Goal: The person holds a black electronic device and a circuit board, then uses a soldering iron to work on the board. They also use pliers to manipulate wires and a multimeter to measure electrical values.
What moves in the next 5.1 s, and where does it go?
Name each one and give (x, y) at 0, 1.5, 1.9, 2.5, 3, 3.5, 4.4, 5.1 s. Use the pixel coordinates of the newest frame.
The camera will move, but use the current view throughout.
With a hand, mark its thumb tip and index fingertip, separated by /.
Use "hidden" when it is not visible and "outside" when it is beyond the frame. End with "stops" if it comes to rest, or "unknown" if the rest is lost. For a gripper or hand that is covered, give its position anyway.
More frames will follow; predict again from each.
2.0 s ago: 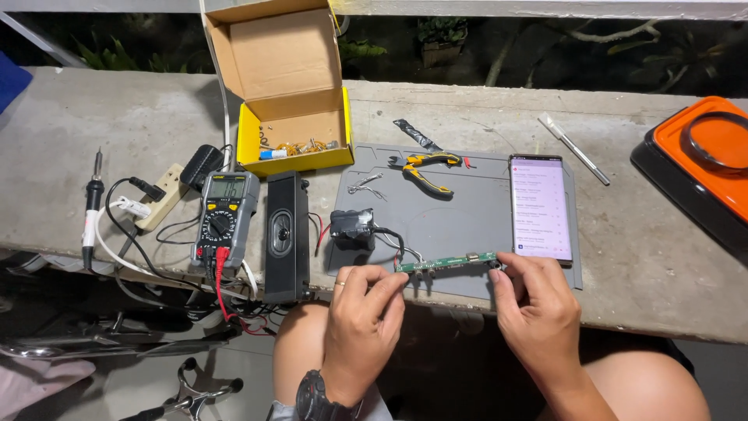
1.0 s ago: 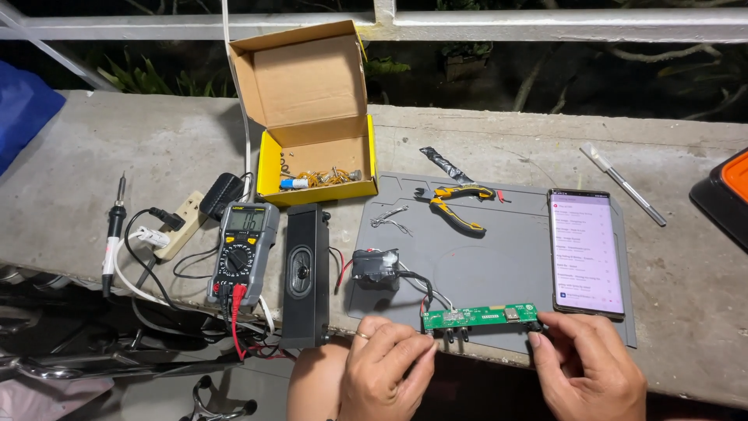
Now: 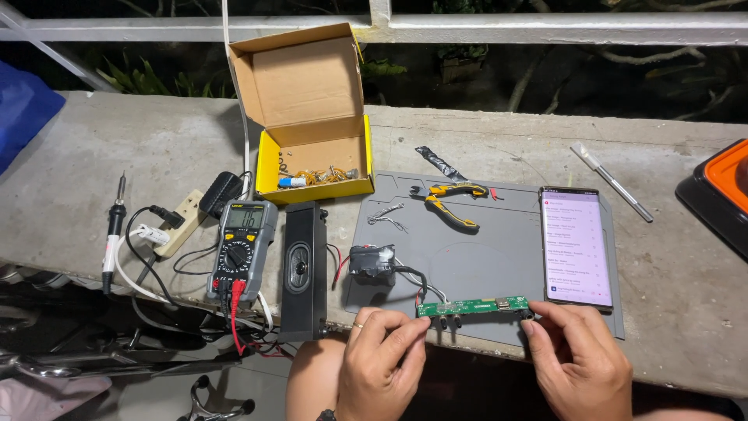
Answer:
left hand: (417, 327)/(425, 317) (422, 326)/(424, 324) (423, 326)/(423, 324) (424, 326)/(422, 326) (424, 330)/(422, 319) (424, 327)/(424, 325) (430, 333)/(419, 333) (429, 338)/(423, 325)

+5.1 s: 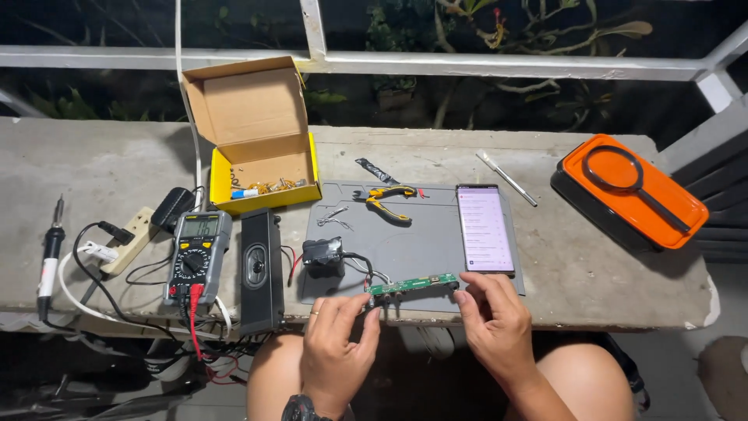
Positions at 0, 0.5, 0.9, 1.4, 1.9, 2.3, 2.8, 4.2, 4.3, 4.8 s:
green circuit board: (413, 284) (391, 272) (400, 278) (411, 284) stops
black and white soldering iron: (50, 260) (50, 260) (55, 249) (168, 356) (438, 364) (558, 285) (538, 308) (480, 329) (484, 329) (490, 319)
left hand: (374, 308)/(368, 297) (71, 317)/(85, 311) (48, 271)/(45, 278) (145, 386)/(144, 390) outside/(414, 417) (390, 419)/(396, 393) (366, 305)/(364, 315) (380, 315)/(375, 274) (381, 317)/(374, 272) (383, 320)/(370, 269)
right hand: (462, 293)/(462, 276) (395, 303)/(385, 287) unknown

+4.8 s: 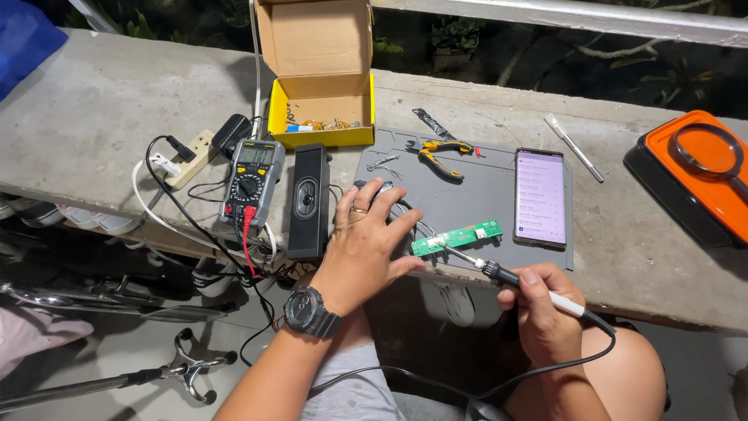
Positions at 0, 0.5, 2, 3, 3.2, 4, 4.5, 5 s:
black and white soldering iron: (528, 287) (548, 235) (519, 92) (571, 229) (569, 239) (547, 129) (552, 141) (568, 215)
right hand: (526, 271)/(514, 277) (534, 218)/(536, 211) (501, 82)/(501, 86) (584, 213)/(570, 222) (581, 225)/(568, 236) (532, 115)/(530, 104) (561, 131)/(570, 113) (579, 201)/(565, 208)

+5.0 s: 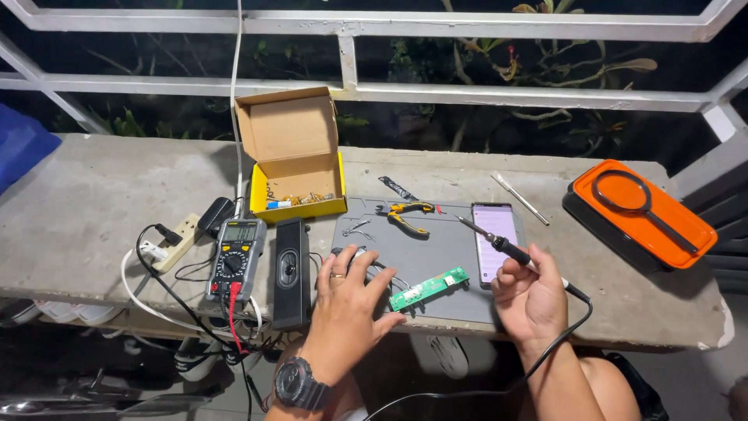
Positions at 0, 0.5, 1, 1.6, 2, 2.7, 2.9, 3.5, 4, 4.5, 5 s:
black and white soldering iron: (524, 258) (532, 263) (594, 263) (553, 270) (549, 265) (512, 249) (515, 252) (511, 255) (503, 254) stops
yellow and black cutting pliers: (403, 215) (403, 215) (403, 215) (417, 212) (420, 179) (433, 198) (431, 197) (435, 199) (431, 199) (428, 200) (424, 199)
left hand: (400, 319)/(391, 275) (399, 320)/(390, 276) (397, 244)/(390, 230) (402, 198)/(403, 203) (414, 173)/(412, 168) (429, 192)/(424, 177) (428, 189)/(423, 176) (428, 198)/(432, 182) (425, 197)/(430, 184) (424, 198)/(428, 185) (420, 197)/(423, 183)
right hand: (530, 245)/(520, 252) (540, 252)/(523, 251) (586, 258)/(592, 244) (544, 271)/(551, 254) (542, 266)/(544, 248) (503, 249)/(508, 231) (506, 250)/(511, 232) (495, 259)/(501, 238) (492, 257)/(495, 237) (488, 260)/(488, 241) (491, 258)/(495, 240)

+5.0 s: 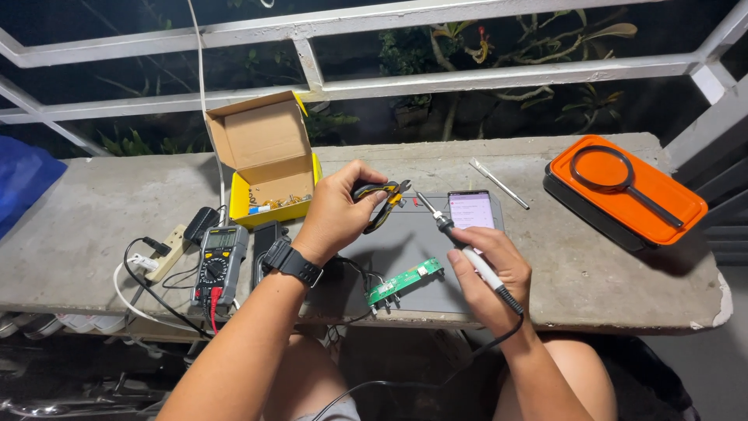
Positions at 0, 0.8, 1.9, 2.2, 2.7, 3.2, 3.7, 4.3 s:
black and white soldering iron: (464, 248) (481, 247) (484, 289) (480, 316) (454, 316) (461, 316) (468, 328) (456, 329)
yellow and black cutting pliers: (386, 194) (391, 196) (360, 191) (352, 195) stops
left hand: (382, 192)/(384, 178) (384, 200)/(387, 187) (345, 187)/(348, 183) (327, 277)/(333, 275) (346, 292)/(351, 280) (360, 279)/(370, 271) (354, 285)/(359, 287) (355, 292)/(358, 291)
right hand: (453, 249)/(454, 230) (468, 238)/(469, 230) (469, 289)/(470, 271) (469, 310)/(463, 305) (440, 307)/(438, 306) (445, 306)/(442, 307) (454, 322)/(452, 316) (441, 319)/(438, 324)

